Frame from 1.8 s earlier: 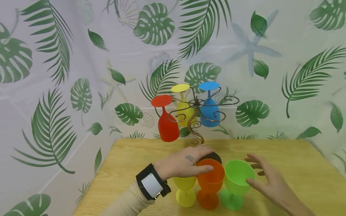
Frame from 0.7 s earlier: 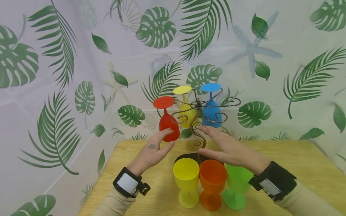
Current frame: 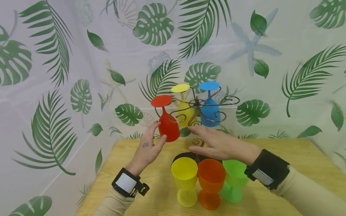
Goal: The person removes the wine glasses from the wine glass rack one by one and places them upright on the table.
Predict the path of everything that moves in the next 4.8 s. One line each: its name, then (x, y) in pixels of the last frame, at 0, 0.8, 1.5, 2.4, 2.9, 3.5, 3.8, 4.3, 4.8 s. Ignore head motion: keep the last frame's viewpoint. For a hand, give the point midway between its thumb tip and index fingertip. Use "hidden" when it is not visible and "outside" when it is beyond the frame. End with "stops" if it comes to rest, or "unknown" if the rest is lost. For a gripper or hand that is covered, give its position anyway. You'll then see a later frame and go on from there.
red plastic wine glass: (168, 122) (166, 122) (167, 118) (172, 120) (173, 122) (174, 124) (172, 125) (169, 132) (166, 137)
left hand: (170, 127) (170, 123) (171, 121) (173, 122) (175, 123) (175, 126) (173, 127) (169, 131) (167, 137)
right hand: (193, 135) (174, 129) (172, 126) (177, 125) (179, 127) (180, 129) (178, 130) (176, 135) (175, 141)

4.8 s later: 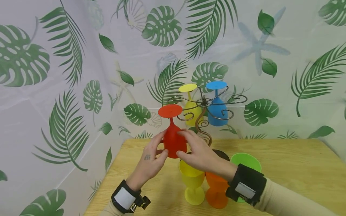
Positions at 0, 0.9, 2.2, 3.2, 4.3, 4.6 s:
red plastic wine glass: (174, 136) (182, 146) (190, 165) (191, 177) (192, 193) (197, 191)
left hand: (174, 136) (180, 146) (191, 160) (188, 164) (186, 165) (185, 167)
right hand: (182, 139) (191, 149) (200, 162) (197, 178) (204, 185) (203, 187)

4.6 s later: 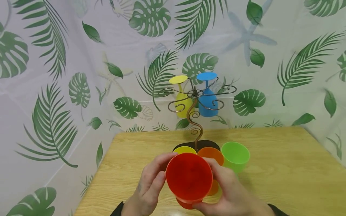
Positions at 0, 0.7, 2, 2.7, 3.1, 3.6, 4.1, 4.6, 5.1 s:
red plastic wine glass: (189, 179) (190, 182) (187, 187) stops
left hand: (178, 158) (182, 164) (188, 168) (189, 168) (188, 157) (194, 136) (210, 123) (216, 114) (218, 105)
right hand: (195, 176) (194, 178) (193, 180) (200, 183) (219, 173) (230, 141) (232, 119) (228, 108) (227, 104)

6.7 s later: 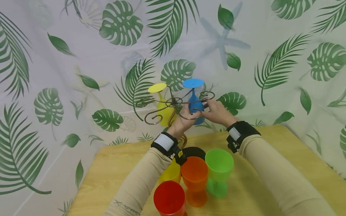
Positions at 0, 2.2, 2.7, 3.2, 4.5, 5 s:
blue plastic wine glass: (195, 103) (198, 101) (204, 104) (212, 110) (223, 135) (219, 148)
left hand: (199, 105) (200, 102) (206, 104) (211, 111) (215, 134) (217, 146)
right hand: (202, 107) (202, 103) (208, 105) (217, 110) (227, 133) (225, 144)

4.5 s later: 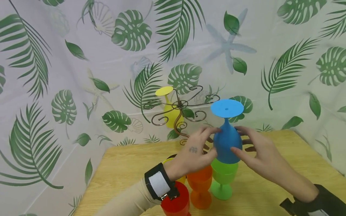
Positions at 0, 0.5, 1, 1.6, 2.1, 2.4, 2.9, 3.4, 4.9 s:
blue plastic wine glass: (228, 137) (225, 149) (219, 156) (222, 166) (218, 176) (218, 184) (225, 188) (225, 191) (206, 200)
left hand: (220, 136) (222, 148) (216, 152) (218, 151) (213, 154) (212, 160) (205, 164) (207, 170) (206, 191)
right hand: (232, 135) (230, 146) (232, 151) (235, 164) (227, 185) (225, 195) (235, 186) (234, 187) (214, 195)

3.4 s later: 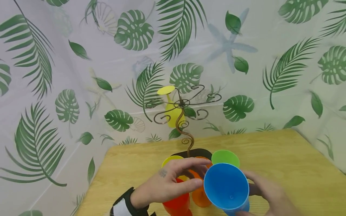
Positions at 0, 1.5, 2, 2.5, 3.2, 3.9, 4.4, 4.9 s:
blue plastic wine glass: (227, 188) (208, 198) (208, 198) stops
left hand: (209, 167) (208, 188) (208, 188) (205, 183) (173, 144) (168, 126) (173, 116) (175, 113)
right hand: (235, 185) (216, 193) (215, 195) unknown

